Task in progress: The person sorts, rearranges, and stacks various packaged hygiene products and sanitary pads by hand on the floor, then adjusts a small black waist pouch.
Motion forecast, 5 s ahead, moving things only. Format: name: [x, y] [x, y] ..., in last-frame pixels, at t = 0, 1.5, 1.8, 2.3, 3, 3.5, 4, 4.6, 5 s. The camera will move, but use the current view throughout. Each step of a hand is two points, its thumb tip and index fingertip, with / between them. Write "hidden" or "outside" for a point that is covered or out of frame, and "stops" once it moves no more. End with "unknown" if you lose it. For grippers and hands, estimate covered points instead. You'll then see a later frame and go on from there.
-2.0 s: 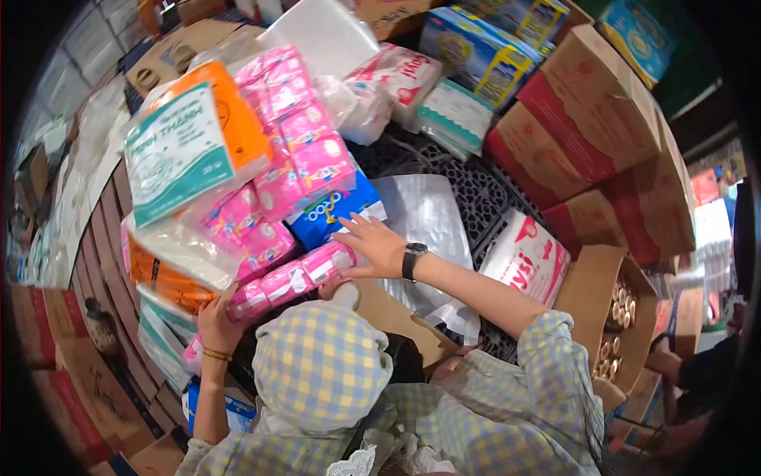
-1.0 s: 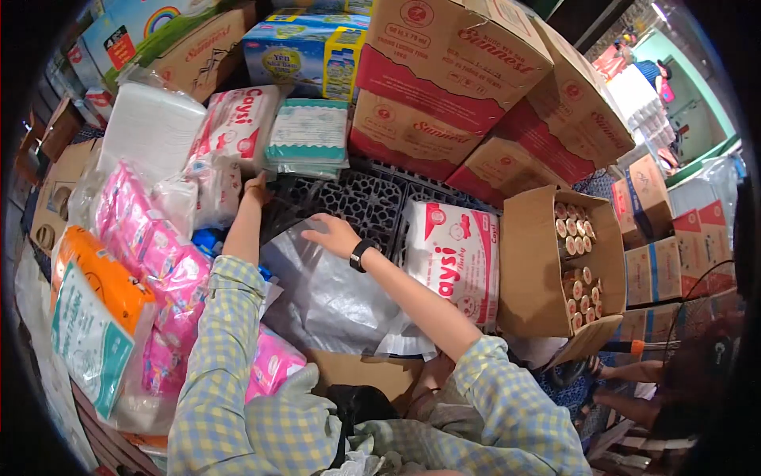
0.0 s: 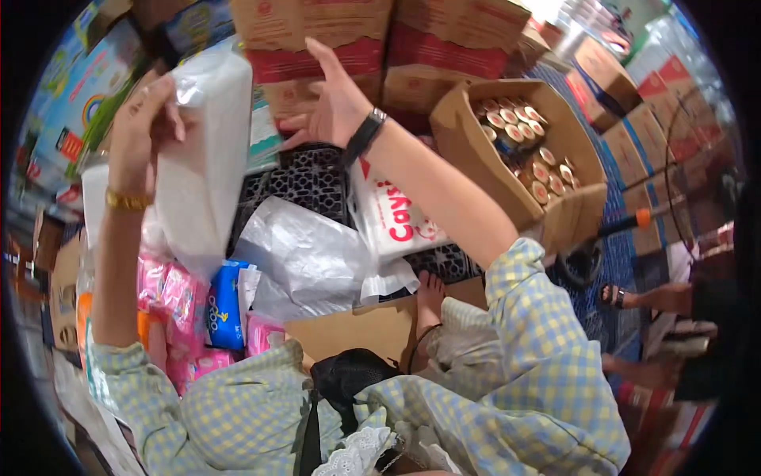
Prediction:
white and pink Caysi pack: [204, 155] [398, 181] [408, 174] [409, 177] [420, 181] [420, 179] [423, 176] [418, 179] [416, 177]
left hand: [172, 85]/[180, 102] [350, 200]/[329, 190] [395, 213]/[359, 198] [395, 211]/[359, 196] stops
right hand: [307, 51]/[303, 89] [405, 255]/[385, 199] [409, 250]/[391, 193] stops

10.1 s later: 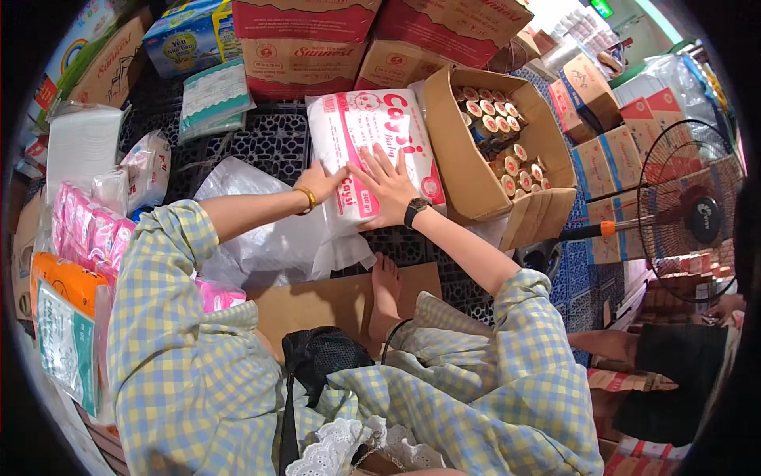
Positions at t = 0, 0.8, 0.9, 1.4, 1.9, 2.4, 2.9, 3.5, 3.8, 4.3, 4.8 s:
left hand: [349, 171]/[319, 167] [329, 134]/[317, 171] [332, 135]/[318, 171] [333, 140]/[316, 163] [351, 178]/[365, 139] [368, 165]/[368, 137] [373, 146]/[364, 136] [377, 150]/[366, 134] [377, 147]/[365, 135] [381, 140]/[376, 136] [385, 137]/[379, 138]

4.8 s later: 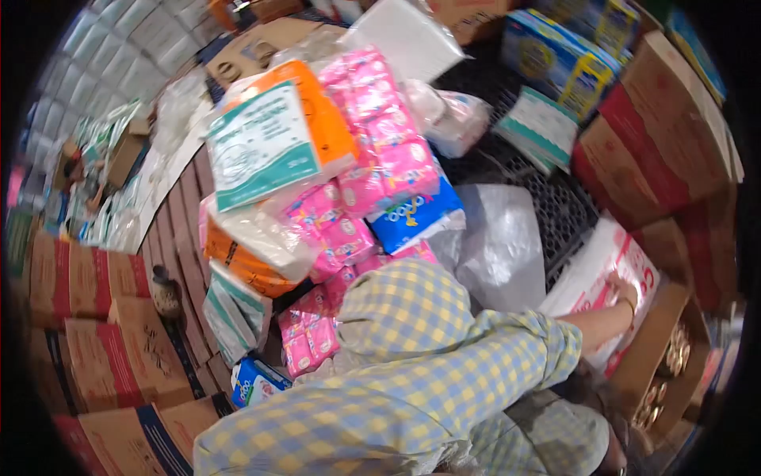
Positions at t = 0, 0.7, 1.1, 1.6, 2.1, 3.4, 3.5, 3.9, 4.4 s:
left hand: [619, 295]/[615, 290] [609, 245]/[606, 230] [557, 192]/[548, 170] [498, 151]/[485, 126] [493, 149]/[481, 126] [413, 61]/[394, 27] [341, 49]/[324, 26] [213, 109]/[199, 100] [241, 144]/[246, 150]
right hand: [596, 422]/[591, 411] [569, 397]/[567, 393] [533, 354]/[536, 340] [532, 292]/[534, 276] [528, 303]/[532, 279] [539, 264]/[544, 239] [534, 240]/[538, 215] [487, 161]/[491, 160] [442, 184]/[445, 178]

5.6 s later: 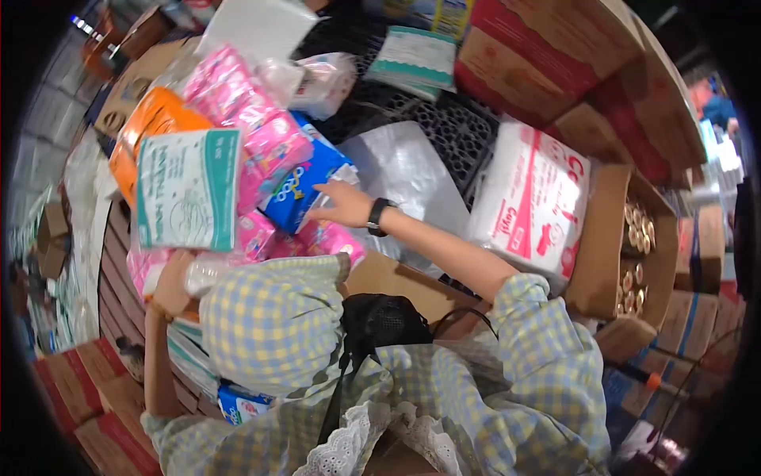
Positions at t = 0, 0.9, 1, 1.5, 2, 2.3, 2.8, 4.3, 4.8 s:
orange Minh Thanh pack: [196, 286] [135, 170] [202, 114] [438, 159] [442, 153] [438, 158] [412, 217] stops
orange Minh Thanh pack: [155, 129] [155, 129] [155, 129] [155, 129] [155, 129] [155, 129] [168, 159] [455, 141] [438, 147]
right hand: [309, 217]/[317, 186] [286, 225]/[284, 105] [331, 195]/[335, 88] [454, 156]/[488, 147] unknown

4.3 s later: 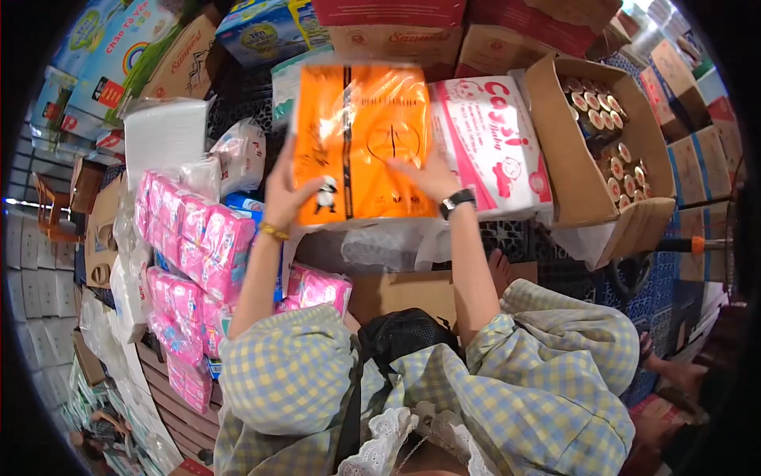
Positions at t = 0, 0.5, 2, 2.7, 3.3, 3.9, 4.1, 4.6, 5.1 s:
large pink sanitary pad bundle: [193, 232] [193, 232] [187, 235] [204, 244] [578, 446] [483, 280] [479, 270] [439, 318] [374, 353]
left hand: [321, 185]/[296, 147] [324, 184]/[302, 162] [191, 267]/[182, 274] [150, 245]/[161, 237] [349, 45]/outside [486, 280]/[500, 262] [487, 269]/[503, 248] [421, 294]/[438, 275] [185, 339]/[154, 329]
right hand: [394, 160]/[427, 127] [377, 164]/[421, 151] [214, 244]/[217, 207] [224, 213]/[247, 195] [699, 287]/[698, 193] [475, 302]/[468, 299] [475, 287]/[462, 289] [473, 259]/[456, 267] [212, 281]/[229, 285]

